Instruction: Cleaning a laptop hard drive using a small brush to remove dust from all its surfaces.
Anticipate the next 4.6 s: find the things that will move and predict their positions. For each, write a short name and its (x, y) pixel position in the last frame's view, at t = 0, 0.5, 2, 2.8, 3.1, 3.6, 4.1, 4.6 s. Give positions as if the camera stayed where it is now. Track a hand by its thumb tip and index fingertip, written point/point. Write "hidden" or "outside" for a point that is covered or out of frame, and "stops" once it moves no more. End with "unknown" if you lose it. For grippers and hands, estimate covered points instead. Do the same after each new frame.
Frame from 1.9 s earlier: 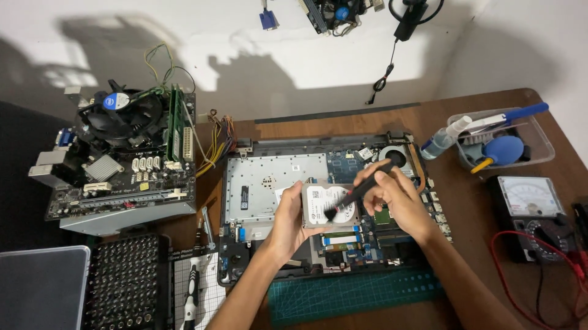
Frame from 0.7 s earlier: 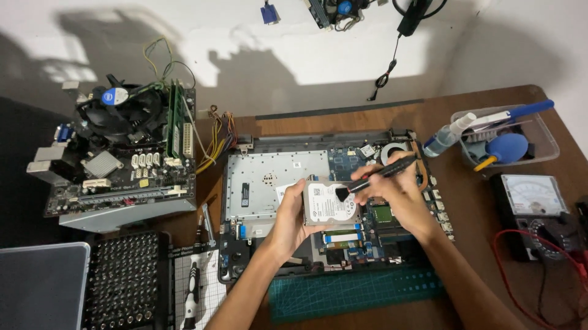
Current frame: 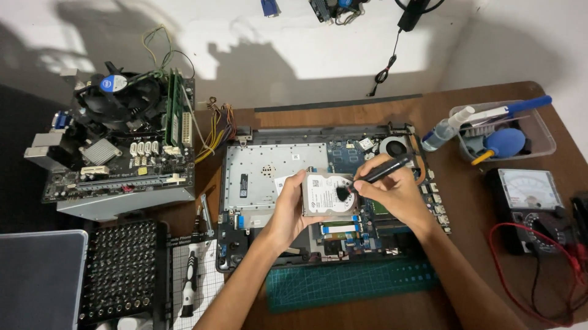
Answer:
small black brush: (376, 175) (374, 179) (374, 176) (374, 174) (374, 174) (379, 173) (383, 166) (378, 169)
left hand: (303, 163)/(325, 175) (303, 162)/(325, 174) (302, 161)/(325, 174) (307, 160)/(325, 173) (307, 161)/(324, 174) (308, 162)/(326, 175) (309, 164)/(326, 178) (317, 176)/(327, 185)
right hand: (357, 183)/(363, 176) (356, 187)/(357, 180) (357, 185)/(358, 179) (357, 183)/(357, 178) (357, 183)/(358, 177) (360, 179)/(364, 176) (364, 172)/(366, 172) (359, 175)/(359, 170)

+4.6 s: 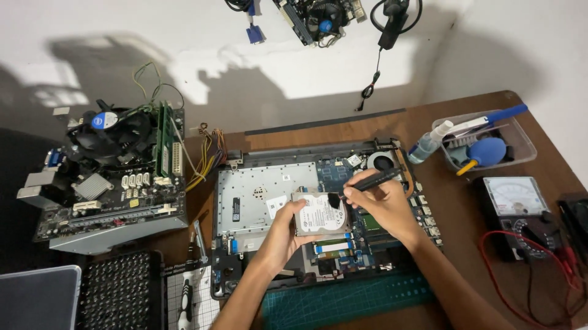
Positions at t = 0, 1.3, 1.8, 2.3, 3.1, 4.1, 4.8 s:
small black brush: (365, 184) (359, 197) (353, 199) (351, 199) (344, 195) (344, 195) (352, 192)
right hand: (347, 192)/(347, 187) (347, 199)/(349, 190) (341, 201)/(345, 194) (340, 204)/(340, 193) (347, 200)/(335, 189) (348, 201)/(336, 193) (352, 190)/(358, 192)

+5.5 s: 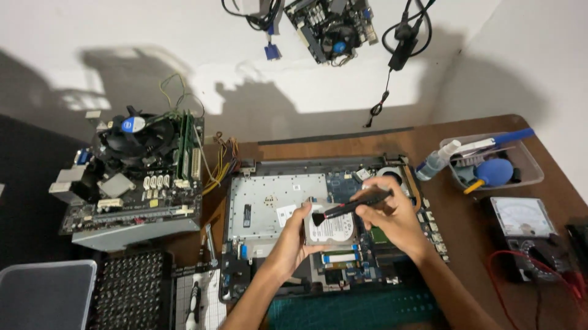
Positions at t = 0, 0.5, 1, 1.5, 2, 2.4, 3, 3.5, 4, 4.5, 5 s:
left hand: (309, 203)/(330, 207) (309, 204)/(327, 206) (309, 203)/(329, 206) (306, 203)/(328, 205) (303, 203)/(330, 205) (305, 203)/(328, 205) (303, 203)/(312, 199) (305, 205)/(327, 206) (306, 206)/(329, 208) (306, 206)/(327, 208) (308, 205)/(314, 210)
right hand: (359, 212)/(362, 191) (355, 209)/(353, 201) (354, 208)/(351, 204) (357, 210)/(356, 201) (357, 210)/(355, 206) (358, 207)/(355, 199) (363, 206)/(362, 201) (367, 203)/(362, 200) (365, 205)/(360, 199) (366, 204)/(360, 200) (365, 206)/(359, 204)

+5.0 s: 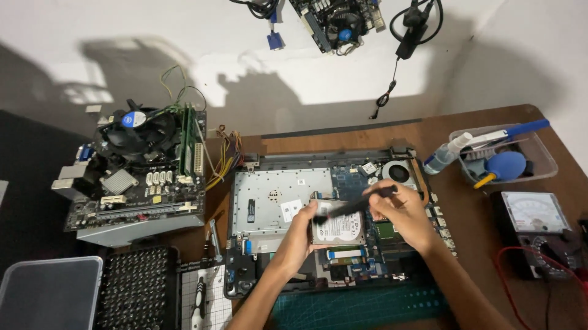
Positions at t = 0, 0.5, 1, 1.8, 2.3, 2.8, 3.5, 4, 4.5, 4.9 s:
small black brush: (356, 204) (359, 207) (358, 189) (353, 207) (352, 201) (352, 209) (367, 193) (387, 191) stops
left hand: (313, 201)/(318, 205) (313, 201)/(318, 199) (313, 201)/(333, 202) (309, 201)/(315, 201) (311, 199)/(337, 203) (311, 202)/(314, 200) (312, 200)/(335, 204) (318, 195)/(328, 207) stops
right hand: (372, 201)/(365, 199) (379, 195)/(368, 199) (380, 193)/(370, 187) (373, 202)/(361, 198) (373, 201)/(361, 194) (372, 204)/(359, 202) (393, 183)/(376, 184) (409, 176)/(396, 180) (406, 180)/(393, 180) (402, 188)/(390, 185)

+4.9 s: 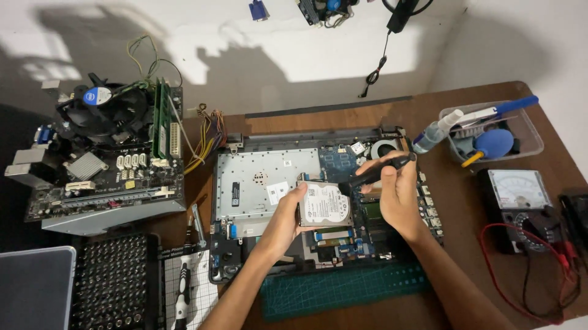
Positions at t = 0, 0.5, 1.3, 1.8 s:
small black brush: (377, 171) (364, 183) (342, 198) (334, 196)
left hand: (305, 178)/(314, 186) (305, 178)/(315, 186) (311, 169)/(311, 180) (294, 160)/(303, 177)
right hand: (392, 166)/(380, 163) (378, 171)/(373, 167) (352, 202)/(347, 186) (358, 198)/(344, 185)

